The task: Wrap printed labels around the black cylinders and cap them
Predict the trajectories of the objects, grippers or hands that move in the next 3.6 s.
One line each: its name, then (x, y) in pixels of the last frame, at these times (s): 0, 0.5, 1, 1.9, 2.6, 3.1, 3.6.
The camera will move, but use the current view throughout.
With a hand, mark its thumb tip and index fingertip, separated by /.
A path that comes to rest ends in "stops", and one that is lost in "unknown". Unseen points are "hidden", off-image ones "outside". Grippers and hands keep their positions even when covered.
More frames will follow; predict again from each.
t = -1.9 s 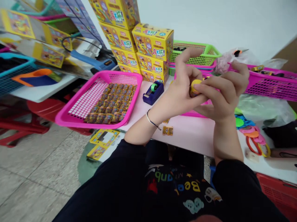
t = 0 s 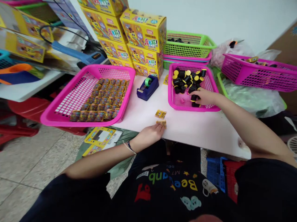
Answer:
black cylinder with yellow cap: (195, 97) (197, 75) (223, 60) (215, 64) (204, 75) (205, 77) (209, 62)
yellow printed label sleeve: (161, 125) (163, 118) (194, 68) (197, 68) (198, 75) (198, 78) (206, 65)
left hand: (159, 130)/(163, 130) (162, 120)/(166, 118) (192, 68)/(190, 60) (196, 60)/(203, 58) (206, 79)/(206, 51) (207, 84)/(208, 53) (206, 64)/(201, 40)
right hand: (194, 103)/(189, 96) (191, 82)/(188, 69) (219, 61)/(224, 52) (215, 63)/(216, 56) (201, 78)/(207, 67) (205, 84)/(209, 69) (223, 72)/(211, 42)

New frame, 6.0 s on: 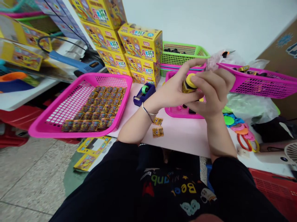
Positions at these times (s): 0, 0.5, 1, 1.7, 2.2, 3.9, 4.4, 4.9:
black cylinder with yellow cap: (189, 83) (186, 91) (186, 98) hidden hidden hidden hidden hidden
yellow printed label sleeve: (187, 86) (184, 93) (182, 100) hidden hidden hidden hidden hidden
black cylinder with yellow cap: hidden hidden hidden (187, 115) (193, 111) (224, 71) (216, 79) (201, 90)
yellow printed label sleeve: hidden hidden hidden hidden hidden (192, 81) (197, 86) (189, 91)
left hand: (200, 94)/(208, 64) (197, 101)/(202, 61) (197, 114)/(218, 80) (116, 106)/(116, 101) (120, 97)/(120, 92) (194, 86)/(194, 67) (189, 88)/(201, 50) (193, 98)/(201, 47)
right hand: (177, 96)/(181, 82) (177, 103)/(181, 91) (187, 100)/(183, 96) (178, 93)/(175, 89) (191, 109)/(191, 106) (221, 74)/(226, 63) (217, 76)/(216, 70) (196, 102)/(202, 82)

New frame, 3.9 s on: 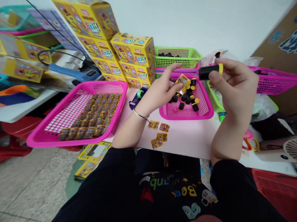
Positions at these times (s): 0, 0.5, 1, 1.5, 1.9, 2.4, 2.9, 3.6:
black cylinder with yellow cap: (211, 72) (202, 80) (190, 92) (181, 77) (177, 84) (176, 89) (180, 94) (177, 94)
yellow printed label sleeve: (182, 83) (187, 87) (179, 93) (179, 80) (177, 87) (175, 92) (177, 96) (174, 95)
left hand: (185, 88)/(184, 69) (180, 90)/(186, 53) (183, 100)/(185, 51) (184, 81)/(163, 45) (186, 85)/(181, 67) (189, 97)/(189, 67) (192, 102)/(188, 63) (180, 98)/(171, 50)
right hand: (208, 74)/(212, 63) (201, 78)/(201, 71) (185, 104)/(189, 84) (177, 91)/(176, 72) (174, 95)/(171, 78) (166, 104)/(168, 89) (169, 105)/(174, 93) (174, 104)/(177, 92)

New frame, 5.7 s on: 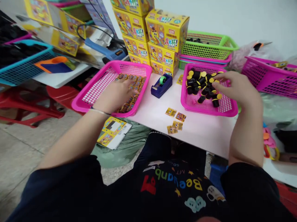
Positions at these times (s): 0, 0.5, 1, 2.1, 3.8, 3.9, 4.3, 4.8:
black cylinder with yellow cap: hidden (207, 96) (224, 66) (235, 56) (219, 55) (219, 58) (214, 68) (209, 72)
yellow printed label sleeve: (181, 117) (183, 118) (204, 96) (218, 72) (214, 60) (216, 64) (211, 71) (206, 75)
left hand: (138, 92)/(136, 85) (182, 117)/(186, 121) (197, 94)/(195, 94) (212, 66)/(226, 25) unknown
right hand: (211, 86)/(210, 82) (204, 102)/(205, 95) (219, 67)/(221, 67) (234, 58)/(246, 28) (205, 81)/(216, 52) (211, 76)/(218, 51) (205, 79)/(217, 57) (196, 87)/(200, 70)

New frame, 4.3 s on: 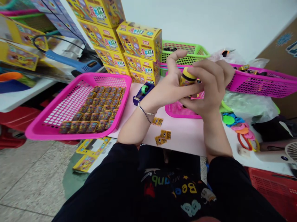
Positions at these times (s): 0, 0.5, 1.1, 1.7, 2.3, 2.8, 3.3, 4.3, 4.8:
black cylinder with yellow cap: (188, 77) (185, 81) (131, 95) hidden hidden hidden hidden hidden hidden
yellow printed label sleeve: (186, 81) (182, 85) (125, 99) hidden hidden hidden hidden hidden hidden
black cylinder with yellow cap: hidden hidden hidden hidden (195, 101) (200, 86) (211, 79) (216, 67) (214, 72)
yellow printed label sleeve: (161, 140) (161, 140) (161, 140) (161, 140) (160, 141) (162, 128) (188, 78) (194, 67) (195, 72)
left hand: (197, 86)/(189, 56) (194, 88)/(190, 51) (136, 101)/(130, 97) (123, 102)/(122, 94) (159, 148)/(166, 145) (161, 134)/(160, 138) (192, 78)/(179, 85) (168, 57)/(194, 75) (181, 64)/(185, 78)
right hand: (182, 89)/(186, 70) (175, 96)/(177, 80) (161, 109)/(154, 90) (194, 114)/(188, 99) (193, 104)/(192, 100) (194, 92)/(199, 82) (204, 80)/(214, 65) (226, 61)/(215, 59) (219, 72)/(210, 62)

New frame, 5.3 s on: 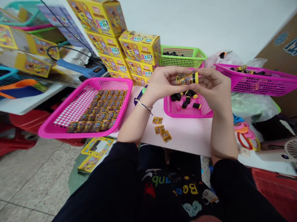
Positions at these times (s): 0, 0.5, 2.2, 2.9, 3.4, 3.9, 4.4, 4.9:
black cylinder with yellow cap: (190, 78) (190, 76) (179, 92) (134, 103) hidden hidden hidden hidden
yellow printed label sleeve: (183, 80) (187, 77) (175, 93) (127, 105) hidden hidden hidden hidden
yellow printed label sleeve: (160, 129) (160, 129) (160, 129) (160, 129) (160, 129) (160, 129) (171, 122) (166, 130)
left hand: (190, 85)/(190, 70) (192, 82)/(189, 59) (193, 102)/(203, 68) (135, 110)/(135, 102) unknown
right hand: (187, 84)/(193, 71) (190, 78)/(193, 68) (177, 103)/(171, 97) (170, 111)/(161, 104) unknown

